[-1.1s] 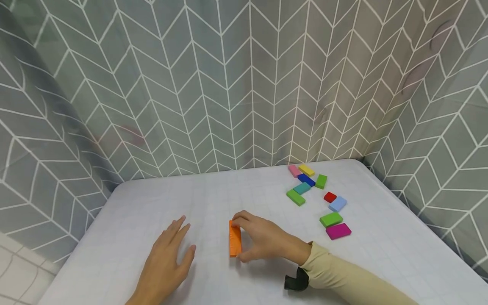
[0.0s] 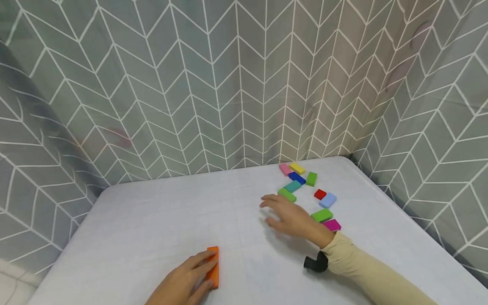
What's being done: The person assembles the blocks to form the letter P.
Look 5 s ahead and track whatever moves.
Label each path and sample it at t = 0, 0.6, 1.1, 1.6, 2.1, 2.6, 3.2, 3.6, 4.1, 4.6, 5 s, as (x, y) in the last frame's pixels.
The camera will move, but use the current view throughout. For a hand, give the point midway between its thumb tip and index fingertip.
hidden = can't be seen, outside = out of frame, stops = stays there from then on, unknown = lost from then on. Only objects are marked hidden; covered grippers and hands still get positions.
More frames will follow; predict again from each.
green block: (287, 194) (288, 197) (246, 218) (220, 240) stops
green block: (323, 215) (323, 215) (323, 215) (323, 215) (323, 215) (318, 218) (274, 210) (231, 209) (217, 222) stops
left hand: (214, 273) (221, 267) (222, 275) (224, 281) (218, 257) stops
right hand: (261, 217) (287, 200) (244, 222) (215, 244) (247, 222) (314, 210) (272, 214) (228, 215) (212, 225) (265, 191) (285, 197)

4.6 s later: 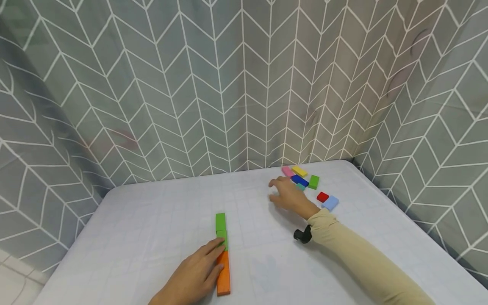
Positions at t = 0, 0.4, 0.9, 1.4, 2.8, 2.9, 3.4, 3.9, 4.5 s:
teal block: (300, 187) (293, 196) (246, 197) (220, 206) stops
dark blue block: (300, 180) (300, 180) (300, 180) (300, 180) (296, 188) (288, 189) (234, 188) (221, 187) (218, 194)
right hand: (268, 193) (288, 199) (243, 200) (216, 208) (292, 191) (285, 192) (231, 191) (218, 191) (215, 198)

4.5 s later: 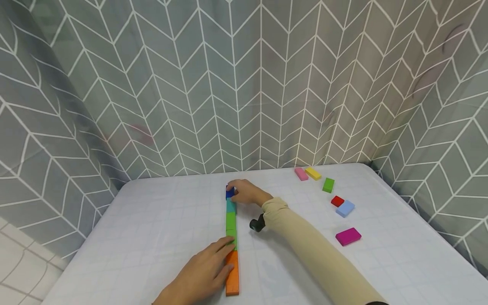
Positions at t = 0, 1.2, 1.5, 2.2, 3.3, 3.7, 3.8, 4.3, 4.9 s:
light pink block: (301, 174) (301, 174) (299, 173) (246, 181) (240, 185) stops
green block: (328, 185) (328, 185) (328, 185) (328, 185) (326, 188) (326, 188) (326, 183) (305, 177) (259, 181)
right hand: (226, 196) (257, 182) (302, 182) (250, 183) (302, 174) (323, 181) (325, 182) (307, 178) (260, 182)

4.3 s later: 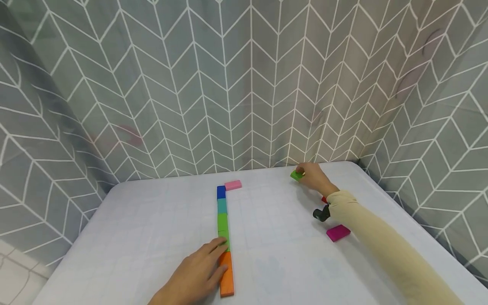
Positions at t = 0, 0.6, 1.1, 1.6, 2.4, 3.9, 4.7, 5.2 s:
green block: (297, 175) (251, 180) (248, 183) stops
yellow block: (303, 171) (303, 171) (303, 171) (302, 173) (270, 184) (261, 189) stops
light blue block: (335, 205) (335, 205) (335, 205) (335, 205) (335, 205) (335, 209) (295, 211) (261, 207)
right hand: (298, 177) (253, 181) (254, 177) (305, 175) (271, 189) (331, 206) (298, 214) (262, 209)

